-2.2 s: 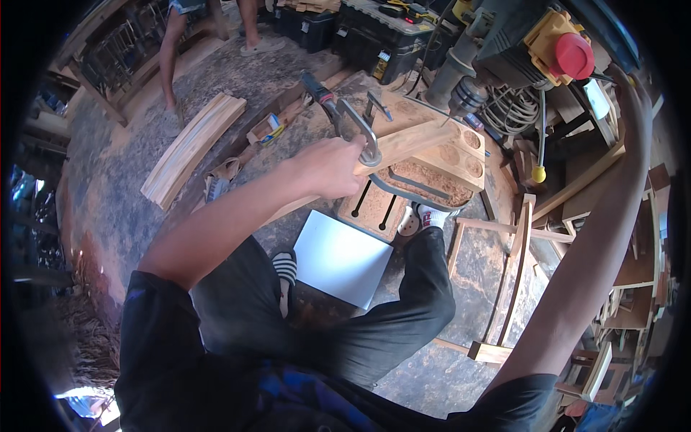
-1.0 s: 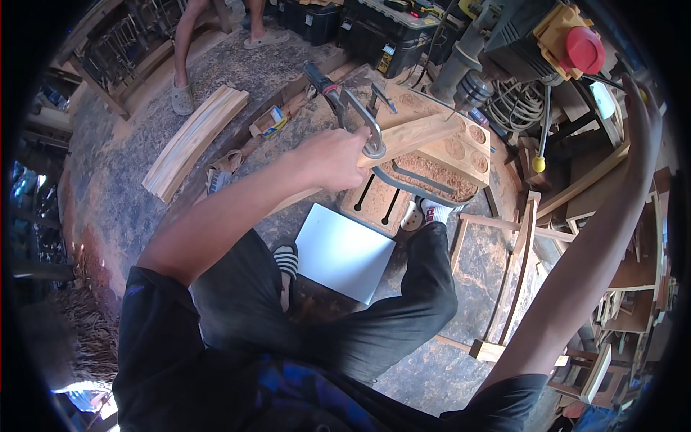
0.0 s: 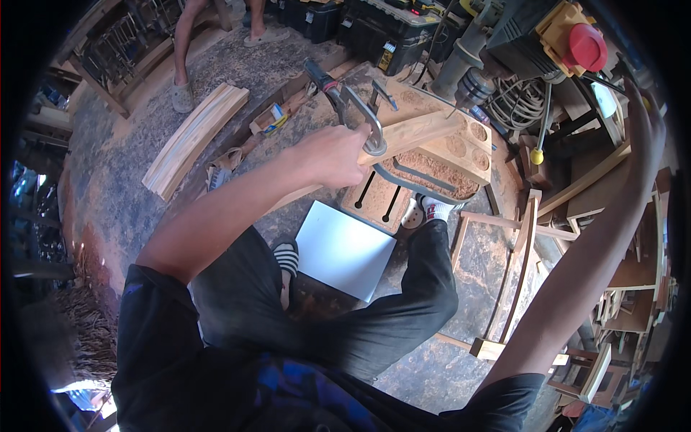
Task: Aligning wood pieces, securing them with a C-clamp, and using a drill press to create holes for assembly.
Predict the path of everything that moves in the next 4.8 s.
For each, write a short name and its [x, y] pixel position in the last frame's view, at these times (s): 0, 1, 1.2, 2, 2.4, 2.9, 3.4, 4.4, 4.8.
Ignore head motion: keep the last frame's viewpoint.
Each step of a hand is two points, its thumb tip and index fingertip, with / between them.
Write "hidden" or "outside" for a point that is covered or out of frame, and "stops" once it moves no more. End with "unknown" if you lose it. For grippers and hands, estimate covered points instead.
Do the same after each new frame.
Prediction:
locking C-clamp with red handle: [351, 103] [350, 103] [351, 103] [350, 102] [349, 101] [348, 101] [349, 101] [323, 159] [314, 214]
pair of curved wood pieces: [369, 156] [368, 157] [368, 157] [368, 157] [368, 156] [366, 157] [372, 156] [331, 198] [338, 196]
drill press feed handle with yellow knobs: [568, 81] [561, 83] [563, 87] [551, 90] [555, 90] [565, 90] [553, 98] [555, 171] [555, 171]
left hand: [354, 169]/[358, 129] [358, 168]/[357, 133] [360, 167]/[357, 136] [359, 166]/[357, 135] [359, 166]/[356, 137] [356, 168]/[357, 137] [358, 169]/[359, 133] [321, 220]/[321, 176] [306, 197]/[307, 196]
right hand: [627, 80]/[632, 86] [596, 118]/[583, 123] [582, 129]/[569, 126] [545, 124]/[540, 121] [534, 108]/[535, 106] [531, 91]/[531, 83] [529, 129]/[528, 124] [575, 294]/[582, 280] [436, 265]/[495, 218]

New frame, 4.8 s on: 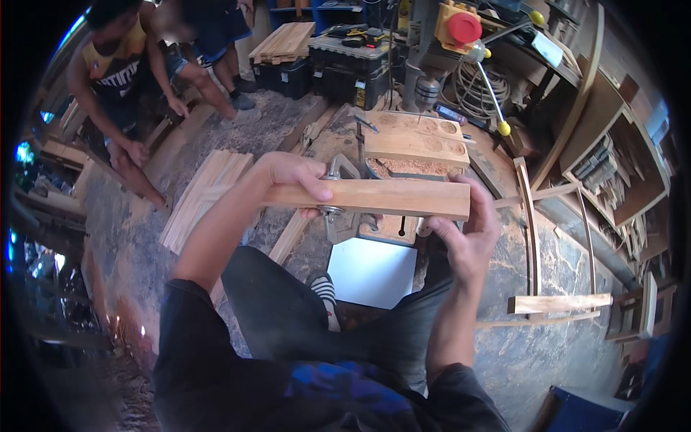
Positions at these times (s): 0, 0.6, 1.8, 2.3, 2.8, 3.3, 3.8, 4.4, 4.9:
locking C-clamp with red handle: [338, 219] [392, 273] [370, 269] [340, 234] [380, 226] [385, 226] [390, 224] [392, 212] [389, 219]
pair of curved wood pieces: [351, 195] [388, 225] [312, 217] [303, 266] [288, 270] stops
left hand: [329, 204]/[329, 211] [364, 235]/[377, 220] [336, 226]/[320, 208] [401, 250]/[405, 234] [389, 223]/[376, 229] [392, 227]/[379, 230] [395, 224]/[379, 229] [396, 214]/[384, 216] [400, 221]/[386, 224]
right hand: [433, 218]/[463, 172] [407, 214]/[418, 191] [394, 297]/[399, 281] [405, 240]/[405, 237] [420, 216]/[404, 218] [420, 206]/[410, 212] [419, 209]/[412, 208] [420, 204]/[412, 209] [426, 213]/[417, 216]

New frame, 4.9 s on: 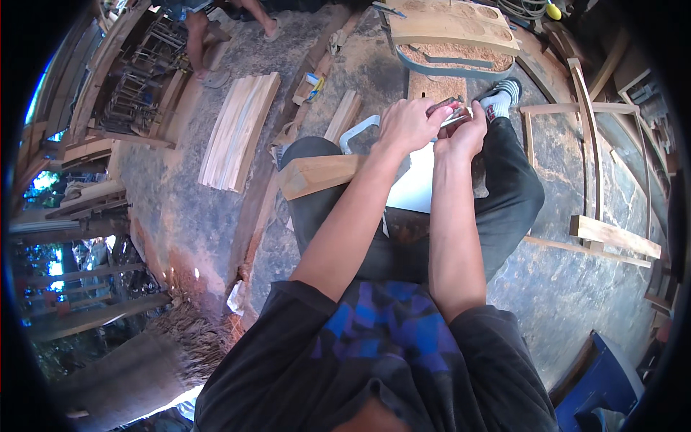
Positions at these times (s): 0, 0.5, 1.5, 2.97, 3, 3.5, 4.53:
locking C-clamp with red handle: [434, 111] [405, 149] [461, 154] [435, 176] stops
pair of curved wood pieces: [327, 173] [325, 176] [335, 193] [652, 311] [652, 314] [618, 239] [624, 244]
left hand: [446, 111]/[431, 117] [434, 103]/[420, 109] [340, 202]/[346, 189] [626, 310]/[628, 324] [624, 311]/[631, 316] [594, 171]/[600, 98] [584, 245]/[596, 218]
right hand: [476, 103]/[466, 108] [470, 110]/[464, 105] [489, 129]/[483, 132] unknown

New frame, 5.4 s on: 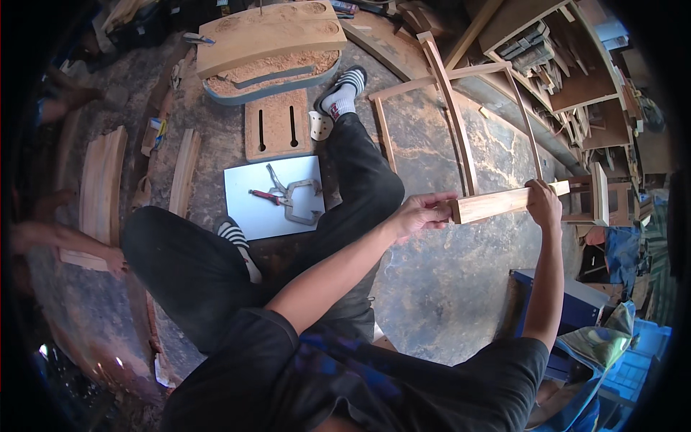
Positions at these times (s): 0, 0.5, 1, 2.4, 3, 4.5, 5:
pair of curved wood pieces: [185, 175] [185, 175] [185, 175] [191, 212] [116, 208] [231, 139] [236, 139]
left hand: [449, 210]/[455, 197] [456, 208]/[466, 195] [462, 207]/[468, 195] [186, 225]/[176, 224] [93, 232]/[88, 218] [203, 189]/[185, 159] [206, 190]/[183, 150]
right hand: [533, 190]/[530, 187] [535, 190]/[532, 183] [539, 193]/[536, 185] [297, 208]/[293, 204] [150, 198]/[132, 168] [238, 208]/[232, 187] [240, 208]/[234, 190]

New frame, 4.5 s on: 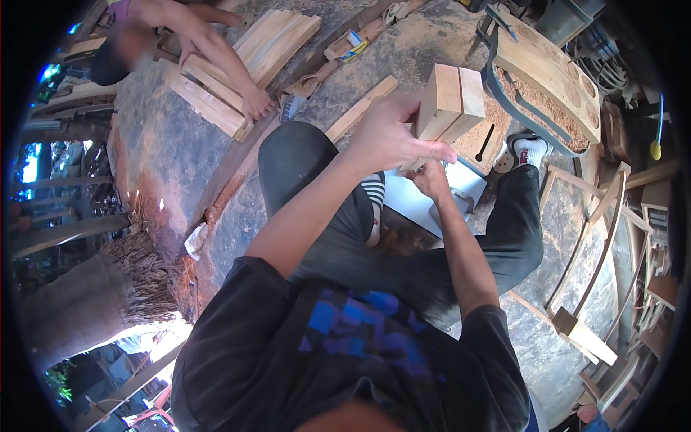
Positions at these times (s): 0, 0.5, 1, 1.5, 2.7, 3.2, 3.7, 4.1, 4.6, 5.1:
locking C-clamp with red handle: [460, 201] [460, 201] [460, 201] [460, 201] [439, 198] [445, 190] [451, 194] [450, 198] [445, 204] [430, 218]
pair of curved wood pieces: [441, 113] [443, 117] [435, 114] [437, 116] [394, 114] [396, 114] [400, 112] [401, 111] [400, 109] [414, 100]
left hand: [453, 162]/[439, 114] [453, 165]/[443, 105] [465, 153]/[444, 101] [449, 157]/[430, 110] [428, 152]/[424, 109] [432, 153]/[429, 114] [433, 152]/[432, 116] [434, 150]/[434, 114] [437, 153]/[433, 114] [444, 141]/[422, 104]
right hand: [404, 174]/[410, 152] [402, 174]/[408, 156] [400, 167]/[405, 147] [403, 170]/[402, 149] [429, 202]/[439, 194] [434, 198]/[447, 177] [443, 209]/[447, 182] [427, 222]/[429, 201] [430, 218]/[431, 219] [417, 227]/[415, 226]

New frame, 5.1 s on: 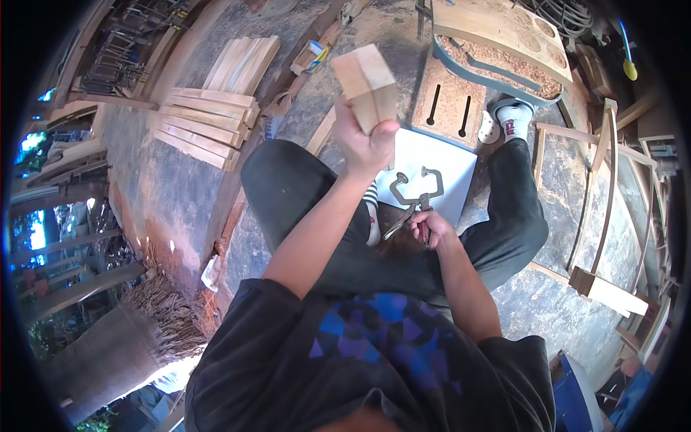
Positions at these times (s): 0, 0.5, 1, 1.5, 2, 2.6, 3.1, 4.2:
locking C-clamp with red handle: [416, 205] [445, 178] stops
pair of curved wood pieces: [368, 94] [388, 81] [370, 85] [376, 96] [380, 98] [383, 97] [385, 99] [257, 152]
left hand: [395, 126]/[372, 96] [420, 91]/[379, 66] [428, 103]/[407, 74] [428, 115]/[418, 80] [432, 116]/[421, 82] [430, 117]/[417, 81] [430, 117]/[417, 84] [168, 199]/[184, 161]
right hand: [414, 217]/[412, 216] [446, 192]/[447, 194] [410, 158]/[406, 138] [405, 161]/[406, 147] [405, 161]/[407, 148] [396, 160]/[414, 145] [398, 156]/[411, 151] [438, 121]/[429, 101]

